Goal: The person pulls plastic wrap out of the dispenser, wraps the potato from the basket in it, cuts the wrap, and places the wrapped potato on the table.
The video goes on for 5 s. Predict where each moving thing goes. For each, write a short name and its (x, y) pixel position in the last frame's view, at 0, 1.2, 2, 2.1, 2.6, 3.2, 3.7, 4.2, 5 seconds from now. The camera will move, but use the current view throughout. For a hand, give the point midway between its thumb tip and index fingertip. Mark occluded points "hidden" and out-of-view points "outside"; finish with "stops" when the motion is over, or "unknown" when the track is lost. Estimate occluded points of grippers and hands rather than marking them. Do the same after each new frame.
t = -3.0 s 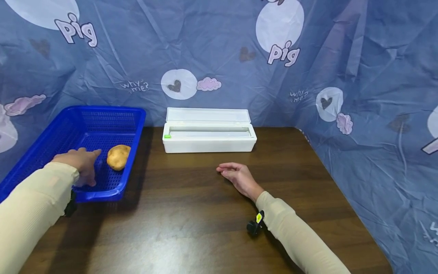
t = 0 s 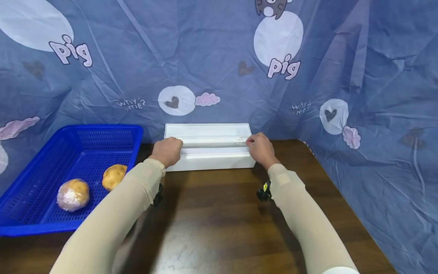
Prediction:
clear plastic wrap sheet: (214, 142) (212, 142) (212, 140) (212, 140) (212, 138) (212, 134) (212, 132) (212, 128) (214, 125)
left hand: (177, 151) (172, 141) (170, 135) (170, 134) (170, 130) (169, 125) (168, 120) (167, 114) (166, 106)
right hand: (244, 143) (246, 141) (248, 136) (248, 135) (249, 131) (250, 126) (252, 122) (253, 115) (256, 107)

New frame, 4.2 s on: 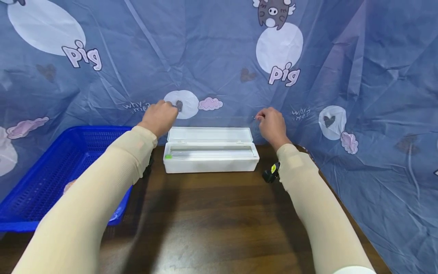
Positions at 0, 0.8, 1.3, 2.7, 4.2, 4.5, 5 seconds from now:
clear plastic wrap sheet: (215, 131) (216, 128) (216, 125) (218, 115) (220, 116) (220, 128) (221, 142)
left hand: (172, 117) (171, 109) (172, 104) (167, 86) (163, 92) (163, 108) (161, 135)
right hand: (254, 119) (257, 112) (260, 108) (267, 92) (277, 95) (279, 108) (282, 130)

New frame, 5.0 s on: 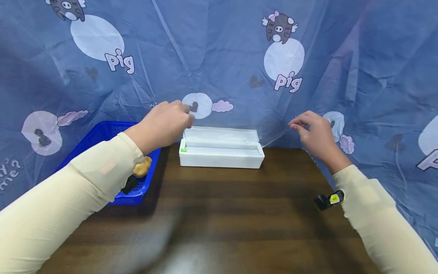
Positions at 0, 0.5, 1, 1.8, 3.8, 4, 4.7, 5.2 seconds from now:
yellow potato: (142, 166) (142, 166) (142, 166) (142, 166) (142, 166) (143, 165) (147, 162) (170, 133)
clear plastic wrap sheet: (233, 135) (231, 161) (229, 189) (226, 191) (226, 187) stops
left hand: (185, 125) (180, 166) (182, 208) (184, 222) (146, 159) unknown
right hand: (285, 126) (283, 167) (269, 212) (262, 222) (272, 224) (272, 222) (271, 219) (254, 194)

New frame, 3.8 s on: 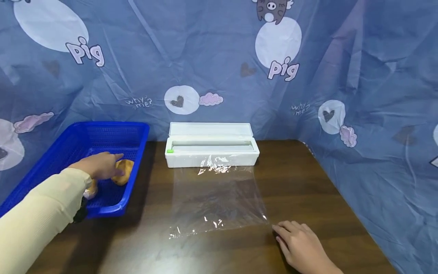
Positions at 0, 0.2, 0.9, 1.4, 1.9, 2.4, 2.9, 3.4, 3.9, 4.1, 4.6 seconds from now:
yellow potato: (123, 172) (124, 172) (125, 170) (145, 138) (211, 179) (218, 182) (217, 193) (217, 196) (217, 195) stops
clear plastic wrap sheet: (216, 198) (216, 198) (216, 198) (216, 198) (216, 198) (216, 198) (216, 198) (216, 198) (216, 198) (215, 191) (214, 186)
right hand: (269, 229) (269, 227) (267, 224) (248, 200) (218, 170) (222, 176) (221, 186) (222, 193) (223, 215) (222, 213) (222, 205)

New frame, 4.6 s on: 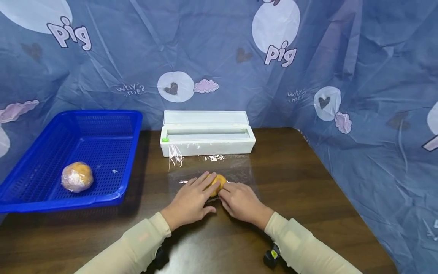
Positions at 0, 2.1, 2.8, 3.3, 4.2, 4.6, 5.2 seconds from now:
yellow potato: (217, 184) (216, 186) (212, 185) (211, 185) (209, 179) (216, 174) (218, 172)
clear plastic wrap sheet: (212, 175) (213, 168) (212, 167) (212, 169) (210, 171) (212, 166) (213, 167)
left hand: (216, 191) (210, 182) (210, 176) (211, 176) (209, 170) (213, 166) (213, 174)
right hand: (219, 194) (212, 198) (214, 188) (215, 184) (213, 176) (215, 171) (215, 165)

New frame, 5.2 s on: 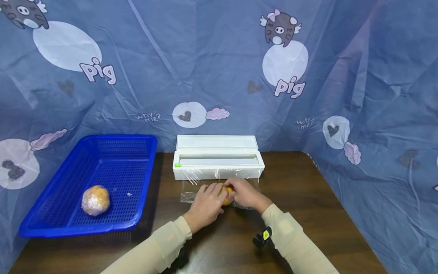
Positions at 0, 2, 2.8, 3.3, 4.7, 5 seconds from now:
yellow potato: (227, 196) (223, 193) (221, 190) stops
green slide cutter: (177, 165) (177, 165) (177, 165) hidden (260, 163) (261, 164)
left hand: (222, 197) (221, 189) (221, 186) (182, 164) stops
right hand: (225, 188) (224, 187) (222, 186) (195, 168) (258, 163) unknown

